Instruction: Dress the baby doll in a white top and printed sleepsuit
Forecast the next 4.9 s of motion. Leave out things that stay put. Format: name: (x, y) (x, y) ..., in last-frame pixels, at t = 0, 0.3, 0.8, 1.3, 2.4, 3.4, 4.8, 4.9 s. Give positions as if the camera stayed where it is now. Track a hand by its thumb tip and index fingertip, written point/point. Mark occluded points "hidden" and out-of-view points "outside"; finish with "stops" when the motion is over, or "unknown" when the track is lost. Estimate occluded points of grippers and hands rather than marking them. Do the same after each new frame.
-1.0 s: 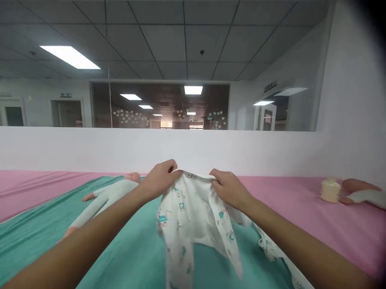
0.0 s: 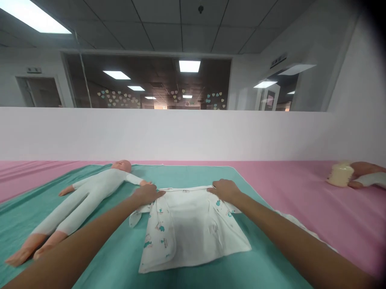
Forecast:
white printed baby top: (190, 226) (185, 213) stops
left hand: (165, 190)/(157, 195) (167, 186)/(159, 188) (149, 200)/(146, 194) (140, 190)/(140, 188) (139, 199)/(137, 198) (129, 190)/(130, 187) (151, 203)/(154, 196) (151, 202)/(153, 196)
right hand: (209, 187)/(217, 191) (204, 184)/(208, 186) (228, 192)/(229, 192) (232, 188)/(232, 186) (235, 193)/(233, 190) (235, 192)/(237, 190) (236, 189)/(238, 193) (237, 188)/(239, 192)

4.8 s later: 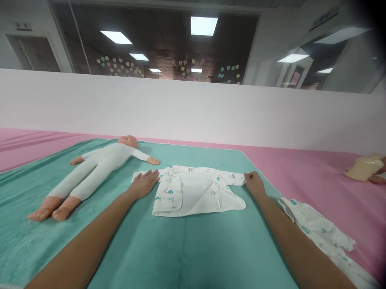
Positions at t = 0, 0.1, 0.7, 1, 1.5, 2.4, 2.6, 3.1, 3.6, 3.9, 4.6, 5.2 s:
left hand: (158, 179)/(161, 173) (157, 179)/(160, 173) (150, 178)/(152, 172) (160, 179)/(164, 173) (147, 174)/(147, 175) (147, 169)/(149, 169) (152, 169)/(157, 167) (185, 187)/(188, 187) (177, 172)/(172, 170) (175, 174)/(176, 170) (165, 168)/(165, 162) (153, 174)/(157, 167)
right hand: (246, 173)/(247, 178) (246, 173)/(248, 177) (239, 173)/(238, 170) (218, 180)/(215, 176) (220, 181)/(218, 177) (220, 181)/(218, 176) (220, 178)/(219, 174) (205, 186)/(203, 181) (218, 179)/(219, 178) (222, 176)/(223, 179) (223, 177)/(220, 172) (221, 178)/(217, 175)

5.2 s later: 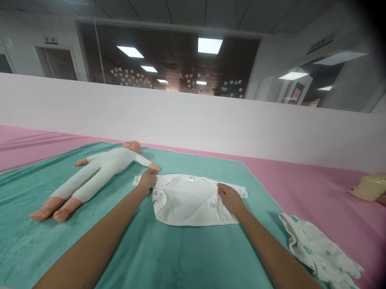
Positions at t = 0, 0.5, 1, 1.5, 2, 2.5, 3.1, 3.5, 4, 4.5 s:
left hand: (154, 180)/(158, 174) (170, 183)/(177, 181) (184, 192)/(186, 186) (185, 192)/(186, 188) (185, 193)/(186, 188) (185, 194)/(186, 188) (184, 193)/(188, 188) (186, 192)/(188, 189) (183, 190)/(186, 182) (183, 190)/(185, 183)
right hand: (221, 189)/(218, 185) (204, 196)/(199, 190) (194, 234)/(191, 224) (199, 231)/(194, 228) (201, 228)/(198, 228) (203, 229)/(199, 230) (182, 229)/(183, 229) (183, 230)/(182, 233) (180, 233)/(181, 235) (184, 222)/(181, 212)

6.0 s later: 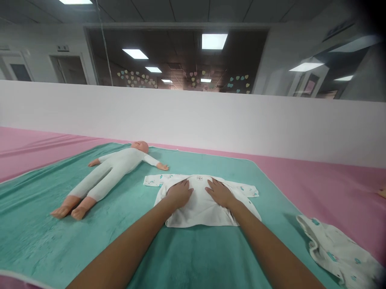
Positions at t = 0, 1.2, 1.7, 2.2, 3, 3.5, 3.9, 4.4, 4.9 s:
left hand: (191, 186)/(189, 180) (235, 231)/(239, 228) (226, 203)/(230, 213) (199, 189)/(199, 187) (187, 225)/(193, 215) (175, 220)/(178, 225) (177, 217)/(173, 222) (173, 199)/(168, 203) (172, 205)/(168, 212)
right hand: (206, 188)/(208, 180) (206, 188)/(207, 183) (206, 188)/(205, 184) (197, 196)/(199, 184) (202, 195)/(205, 185) (184, 213)/(182, 197) (179, 223)/(169, 215) (177, 217)/(174, 201) (177, 214)/(178, 197)

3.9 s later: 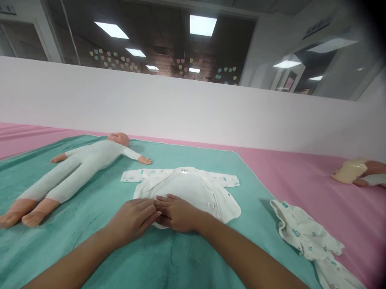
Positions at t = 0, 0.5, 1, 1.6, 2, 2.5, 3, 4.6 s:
baby doll with white body: (91, 157) (91, 157) (91, 157) (91, 157) (91, 157) (91, 157) (91, 157) (103, 156)
left hand: (156, 213)/(152, 219) (153, 194)/(148, 199) (152, 201)/(148, 208) (164, 223)/(154, 233) (164, 229)/(157, 236) (160, 228)/(149, 236) (162, 226)/(149, 234) (92, 154)/(95, 165)
right hand: (158, 220)/(148, 211) (157, 213)/(154, 197) (157, 210)/(159, 192) (172, 190)/(179, 178) (152, 209)/(152, 190) (174, 195)/(182, 184) (188, 209)/(195, 195) (110, 155)/(112, 155)

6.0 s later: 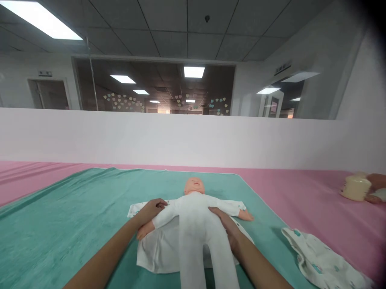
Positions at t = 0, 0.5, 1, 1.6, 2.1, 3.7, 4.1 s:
white printed baby top: (175, 239) (183, 238) (183, 235) (182, 231) (185, 233) (197, 237) (200, 229)
baby doll with white body: hidden (205, 213) (209, 212) (180, 217) (185, 216) (191, 215) (189, 212)
left hand: (165, 206)/(168, 205) (164, 213)/(167, 207) (164, 198)/(163, 202) (169, 194)/(170, 198) (172, 203)/(170, 206) (223, 205)/(225, 195) (213, 191)/(214, 191)

